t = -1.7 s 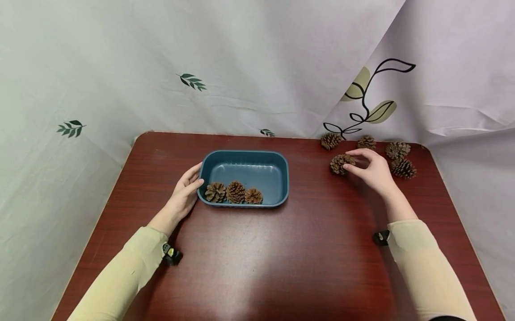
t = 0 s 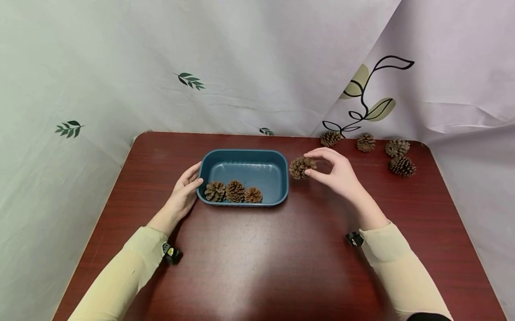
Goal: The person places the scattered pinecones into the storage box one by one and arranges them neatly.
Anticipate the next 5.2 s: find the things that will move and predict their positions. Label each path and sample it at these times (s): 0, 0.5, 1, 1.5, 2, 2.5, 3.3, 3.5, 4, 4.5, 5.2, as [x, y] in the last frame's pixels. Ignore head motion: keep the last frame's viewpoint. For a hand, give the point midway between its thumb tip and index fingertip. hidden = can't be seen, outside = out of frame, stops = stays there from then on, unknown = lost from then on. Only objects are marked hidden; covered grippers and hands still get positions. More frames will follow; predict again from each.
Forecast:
brown pinecone: [301, 168] [285, 173] [276, 178] [275, 183] [275, 187] [273, 190] stops
right hand: [303, 164] [285, 170] [274, 175] [270, 180] [270, 185] [267, 189] [263, 194] [263, 195] [263, 191] [269, 184] [294, 173]

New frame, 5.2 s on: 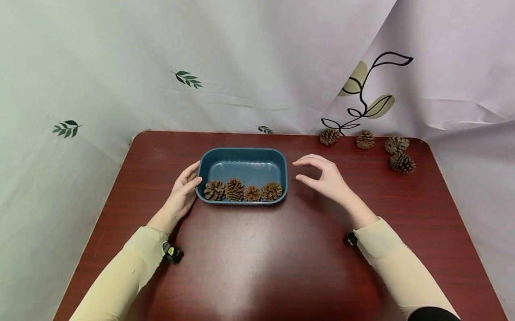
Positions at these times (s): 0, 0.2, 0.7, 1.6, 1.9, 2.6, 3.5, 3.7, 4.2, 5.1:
right hand: [293, 171] [299, 171] [317, 173] [348, 178] [360, 178] [390, 177] [416, 165] [417, 164] [414, 166] [409, 166]

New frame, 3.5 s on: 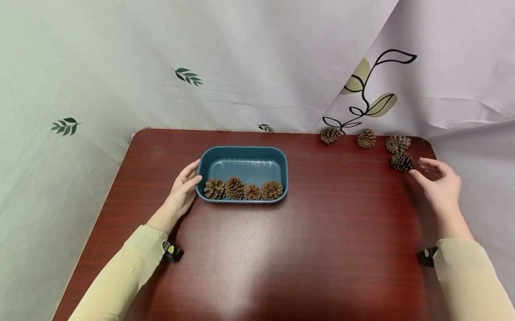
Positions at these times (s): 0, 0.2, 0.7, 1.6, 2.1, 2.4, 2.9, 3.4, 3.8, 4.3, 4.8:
brown pinecone: [402, 161] [402, 161] [402, 161] [402, 161] [403, 161] [403, 163] [398, 163] [385, 159] [369, 157] [347, 156] [326, 157]
right hand: [417, 164] [419, 163] [416, 165] [411, 165] [412, 164] [415, 164] [407, 161] [392, 158] [376, 155] [353, 153] [332, 154]

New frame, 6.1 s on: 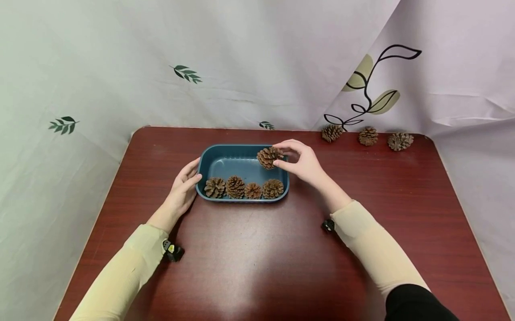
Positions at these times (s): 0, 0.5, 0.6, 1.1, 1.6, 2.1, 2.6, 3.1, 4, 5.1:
brown pinecone: [269, 158] [247, 160] [244, 160] [227, 164] [221, 164] stops
right hand: [270, 155] [245, 156] [241, 157] [221, 161] [215, 161] [211, 164] [209, 166] [209, 164] [228, 147] [300, 126]

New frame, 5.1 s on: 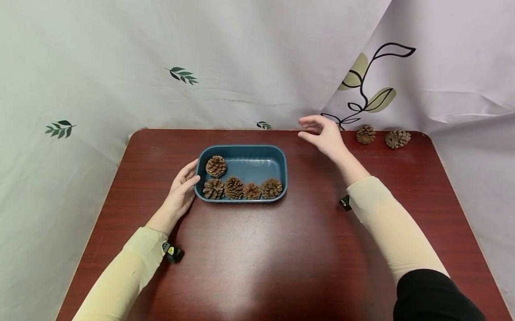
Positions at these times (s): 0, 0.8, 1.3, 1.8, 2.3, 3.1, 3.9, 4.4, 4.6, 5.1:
brown pinecone: [328, 132] [328, 132] [328, 132] [329, 132] [329, 132] [329, 132] [329, 132] [327, 136] [322, 138] [311, 137]
right hand: [297, 125] [332, 127] [338, 128] [338, 129] [337, 129] [337, 129] [334, 128] [331, 131] [327, 133] [314, 133]

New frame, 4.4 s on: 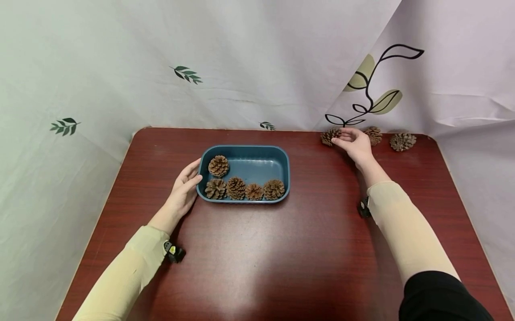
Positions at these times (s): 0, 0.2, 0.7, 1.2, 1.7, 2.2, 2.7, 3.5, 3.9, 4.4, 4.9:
brown pinecone: [331, 137] [326, 139] [315, 138] [301, 136] [279, 141] [258, 149] [243, 158] [236, 166] stops
right hand: [335, 132] [331, 135] [318, 134] [304, 133] [282, 138] [259, 145] [241, 155] [231, 163] [232, 166] [232, 168] [234, 165]

